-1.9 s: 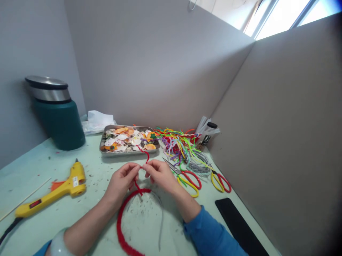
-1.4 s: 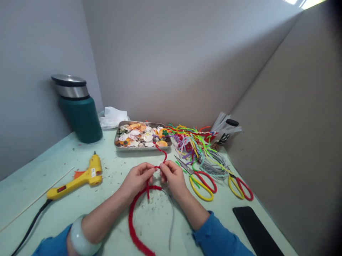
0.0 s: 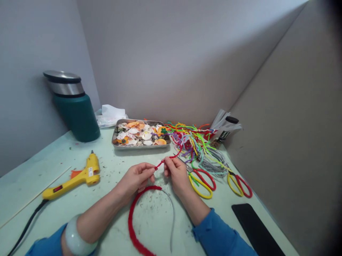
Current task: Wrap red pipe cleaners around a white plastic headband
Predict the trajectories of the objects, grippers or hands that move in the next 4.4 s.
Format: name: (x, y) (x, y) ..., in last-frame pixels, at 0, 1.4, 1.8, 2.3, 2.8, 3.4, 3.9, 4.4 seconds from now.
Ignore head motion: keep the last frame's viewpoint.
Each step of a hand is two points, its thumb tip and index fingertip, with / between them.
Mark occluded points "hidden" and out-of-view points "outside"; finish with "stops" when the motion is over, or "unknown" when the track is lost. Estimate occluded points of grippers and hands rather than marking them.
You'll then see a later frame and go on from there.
red pipe cleaner: (162, 162) (163, 188) (155, 194) (167, 185) (169, 184) (172, 191) (176, 201) (174, 202)
left hand: (156, 167)/(157, 170) (156, 165)/(158, 165) (153, 162)/(150, 171) (151, 162)/(152, 171) (147, 158)/(150, 159) (150, 162)/(150, 162) (154, 163)/(153, 168) (155, 165)/(152, 171)
right hand: (165, 158)/(164, 165) (154, 170)/(152, 190) (157, 165)/(152, 179) (153, 177)/(157, 179) (157, 180)/(161, 182) (154, 173)/(155, 181) (153, 172)/(155, 178) (154, 169)/(156, 174)

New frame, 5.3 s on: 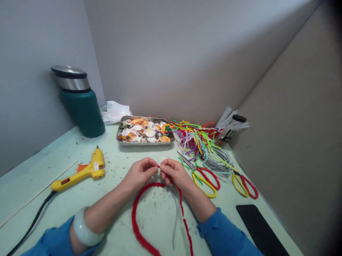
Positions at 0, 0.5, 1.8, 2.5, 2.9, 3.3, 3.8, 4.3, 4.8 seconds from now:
red pipe cleaner: (181, 201) (185, 202) (184, 201) (188, 198) (185, 197) (184, 197) (190, 196) (189, 194) (187, 186)
left hand: (160, 167)/(158, 169) (159, 170)/(158, 171) (158, 170)/(158, 173) (156, 172)/(158, 174) (154, 167)/(154, 169) (156, 166)/(156, 167) (160, 174)/(162, 177) (156, 170)/(159, 172) (156, 170)/(158, 174)
right hand: (160, 165)/(162, 169) (160, 167)/(163, 171) (160, 168)/(164, 171) (160, 169)/(163, 171) (159, 167)/(161, 169) (159, 169)/(162, 172) (164, 174)/(167, 177) (162, 168)/(163, 175) (165, 172)/(166, 181)

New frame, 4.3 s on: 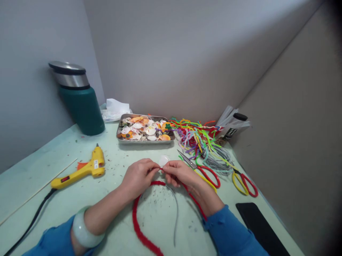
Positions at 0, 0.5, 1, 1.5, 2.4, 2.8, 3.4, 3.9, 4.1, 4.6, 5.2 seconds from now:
red pipe cleaner: (189, 193) (187, 184) (181, 180) (176, 176) (169, 161) (165, 163) (162, 164) (165, 163) (163, 163) (159, 163) (160, 165)
right hand: (162, 166)/(164, 173) (166, 170)/(166, 180) (165, 169)/(163, 175) (165, 167)/(164, 174) (175, 159)/(174, 169) (169, 161)/(170, 171) (167, 164)/(167, 168) (170, 160)/(171, 164) (170, 160)/(172, 165) (180, 152)/(180, 151) (167, 167)/(163, 167)

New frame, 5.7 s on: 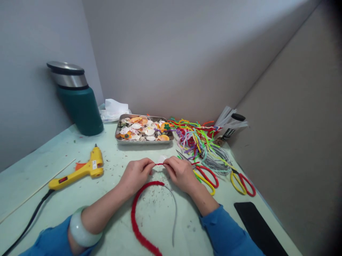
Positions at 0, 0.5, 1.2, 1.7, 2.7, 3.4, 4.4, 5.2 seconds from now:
white headband partly wrapped in red: (141, 190) (141, 190) (158, 175) (157, 167) (158, 167) (159, 167) (158, 167) (135, 189)
red pipe cleaner: (160, 164) (161, 169) (164, 160) (166, 160) (163, 166) (163, 167) (161, 170) (165, 166)
left hand: (154, 164)/(154, 171) (156, 168)/(158, 170) (158, 174)/(159, 177) (157, 169)/(161, 171) (159, 166)/(159, 170) (161, 167)/(158, 170) (159, 165)/(158, 169) (155, 156)/(153, 160)
right hand: (165, 166)/(164, 167) (162, 170)/(163, 172) (169, 162)/(163, 161) (168, 162)/(164, 161) (168, 165)/(163, 167) (167, 167)/(162, 168) (162, 172)/(158, 174) (168, 165)/(166, 168)

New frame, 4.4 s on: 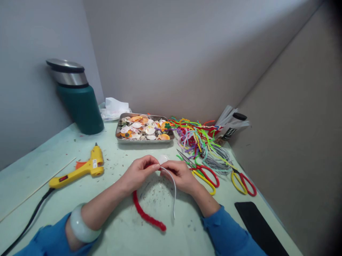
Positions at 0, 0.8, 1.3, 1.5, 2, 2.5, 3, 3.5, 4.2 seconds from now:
white headband partly wrapped in red: (159, 166) (135, 189) (135, 185) (135, 181) (132, 179) (133, 184) (134, 191) stops
red pipe cleaner: (162, 169) (166, 166) (161, 182) (159, 175) (161, 167) (177, 167) (168, 194) (162, 201) (162, 203)
left hand: (160, 165)/(158, 168) (155, 155)/(153, 159) (149, 150)/(144, 155) (146, 149)/(140, 155) (140, 146)/(138, 150) unknown
right hand: (163, 171)/(159, 173) (169, 164)/(167, 167) (159, 180)/(159, 181) (160, 183)/(157, 178) (171, 175)/(172, 182) (176, 169)/(171, 179) (163, 172)/(156, 167) (161, 172)/(154, 173) (162, 174)/(155, 163)

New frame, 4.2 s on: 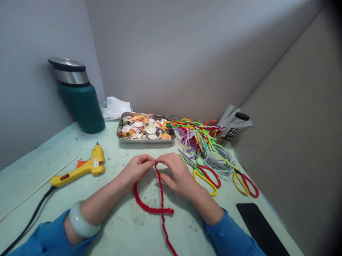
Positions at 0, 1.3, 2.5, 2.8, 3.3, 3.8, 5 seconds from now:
red pipe cleaner: (162, 203) (174, 133) (173, 138) (175, 148) (176, 152) (164, 146) (169, 179)
left hand: (157, 161)/(155, 164) (162, 168)/(160, 172) (160, 163)/(156, 165) (159, 163)/(156, 165) (159, 163)/(156, 165) (158, 163)/(159, 164) (155, 159)/(153, 161)
right hand: (163, 174)/(156, 163) (163, 162)/(167, 167) (164, 163)/(160, 162) (164, 163)/(158, 166) (166, 159)/(161, 170) (169, 159)/(162, 153) (174, 155)/(169, 154)

